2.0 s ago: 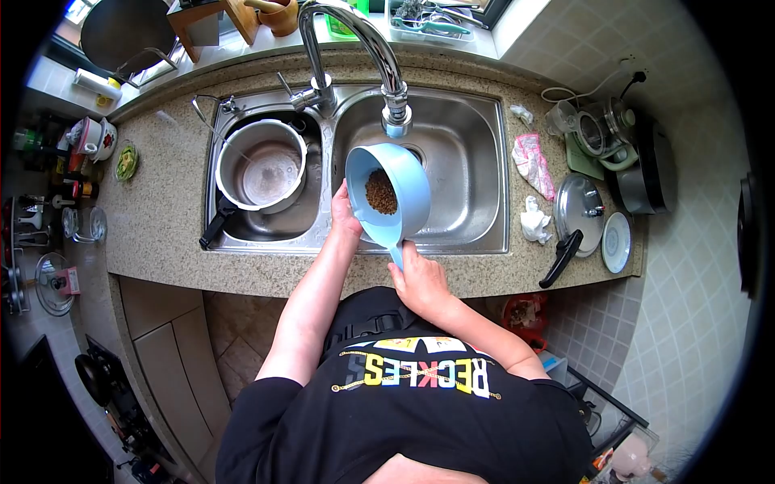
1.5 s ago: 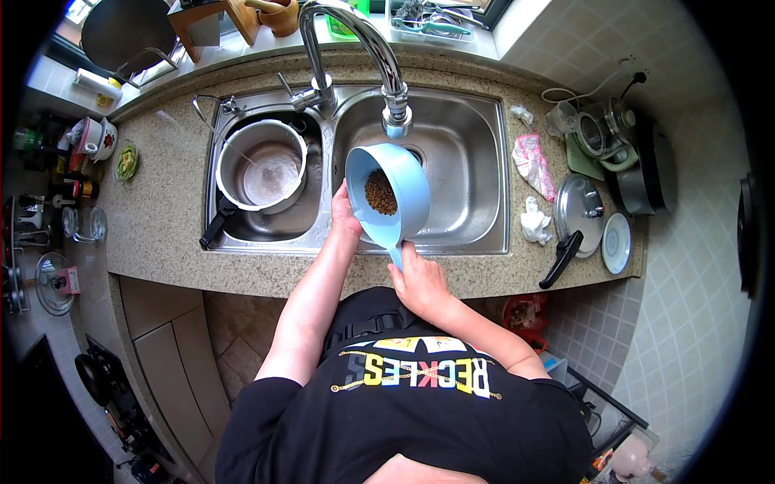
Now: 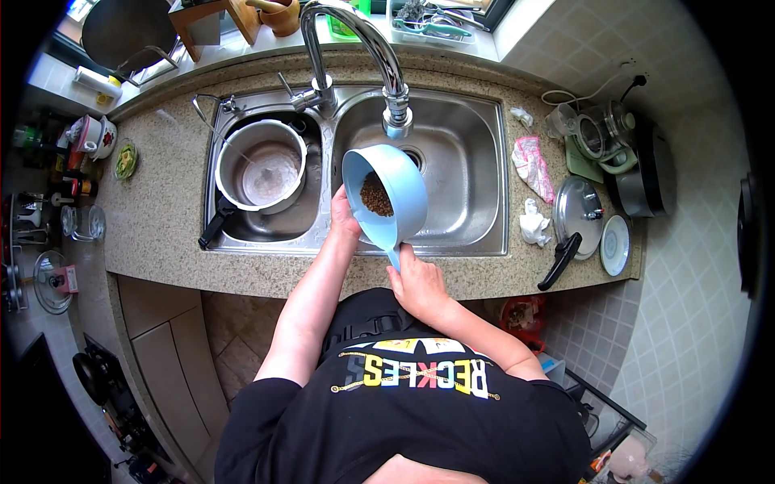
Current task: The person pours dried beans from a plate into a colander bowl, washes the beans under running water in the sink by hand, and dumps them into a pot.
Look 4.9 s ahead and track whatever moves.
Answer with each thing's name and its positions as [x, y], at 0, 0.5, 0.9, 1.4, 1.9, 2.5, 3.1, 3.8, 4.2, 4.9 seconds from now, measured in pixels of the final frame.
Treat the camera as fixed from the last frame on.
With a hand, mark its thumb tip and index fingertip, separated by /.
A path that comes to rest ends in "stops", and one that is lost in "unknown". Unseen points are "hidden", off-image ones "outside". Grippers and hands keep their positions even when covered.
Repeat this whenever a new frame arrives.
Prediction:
light blue plastic scoop bowl with handle: [385, 195] [384, 195] [384, 194] [382, 194] [382, 193] [387, 190] [388, 191] [386, 195] [392, 200] [411, 204]
pile of small brown beans: [375, 194] [374, 194] [374, 194] [374, 194] [375, 193] [380, 191] [380, 192] [377, 196] [384, 202] [403, 205]
left hand: [351, 179]/[368, 172] [351, 179]/[368, 173] [351, 180]/[367, 175] [350, 183]/[366, 178] [350, 185]/[365, 179] [351, 186]/[367, 179] [351, 188]/[366, 181] [352, 191]/[366, 185] [357, 195]/[371, 189] [372, 199]/[386, 193]
right hand: [392, 269]/[403, 252] [392, 268]/[402, 249] [394, 266]/[404, 248] [395, 264]/[405, 248] [396, 263]/[406, 248] [398, 262]/[410, 246] [401, 262]/[412, 247] [400, 266]/[410, 249] [406, 270]/[415, 253] [421, 274]/[431, 257]

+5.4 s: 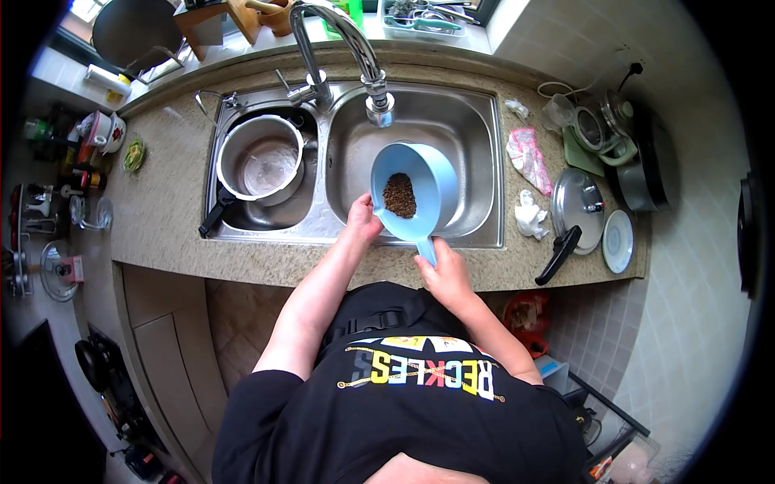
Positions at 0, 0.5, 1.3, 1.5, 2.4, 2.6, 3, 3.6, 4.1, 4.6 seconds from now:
light blue plastic scoop bowl with handle: [414, 191] [436, 180] [478, 183] [483, 186] [475, 184] [471, 185] [458, 181] [424, 179] [424, 176] [412, 187]
pile of small brown beans: [400, 195] [411, 187] [453, 187] [458, 189] [449, 188] [445, 190] [433, 184] [401, 185] [401, 180] hidden
left hand: [372, 190]/[386, 186] [349, 183]/[371, 180] [380, 181]/[392, 188] [370, 179]/[385, 184] [369, 181]/[403, 166] [385, 180]/[406, 169] [365, 186]/[387, 153] [304, 157]/[361, 154] [334, 157]/[366, 145] [413, 197]/[403, 157]
right hand: [418, 258]/[428, 246] [435, 245]/[439, 242] [468, 244]/[472, 245] [473, 248]/[477, 248] [465, 246]/[468, 244] [462, 247]/[466, 245] [446, 243]/[450, 241] [411, 242]/[415, 239] [412, 237]/[417, 236] [402, 249]/[407, 247]

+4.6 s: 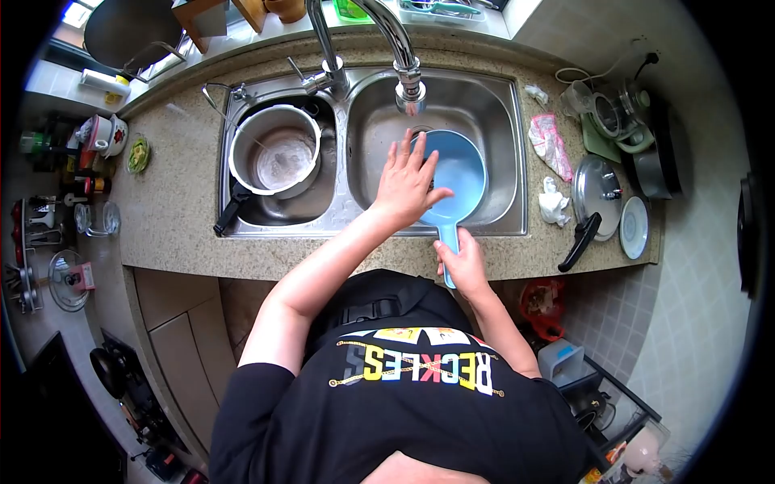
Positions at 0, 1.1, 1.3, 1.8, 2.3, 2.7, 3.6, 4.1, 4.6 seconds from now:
light blue plastic scoop bowl with handle: [444, 178] [334, 165] [295, 145] [271, 142] [267, 159] [272, 151] [274, 138] [257, 163] [266, 134]
pile of small brown beans: hidden [314, 180] [284, 158] [269, 174] hidden hidden [266, 178] stops
left hand: [446, 189]/[434, 146] [301, 207]/[303, 203] [284, 215]/[289, 210] [272, 224]/[276, 218] [274, 224]/[280, 218] [276, 227]/[281, 222] [272, 230]/[277, 223] stops
right hand: [436, 242]/[440, 240] [350, 228]/[358, 225] [315, 201]/[324, 193] [305, 171]/[301, 164] [285, 179]/[290, 178] [299, 184]/[301, 175] [300, 170]/[304, 161] [276, 176]/[281, 178] [294, 176]/[297, 166]

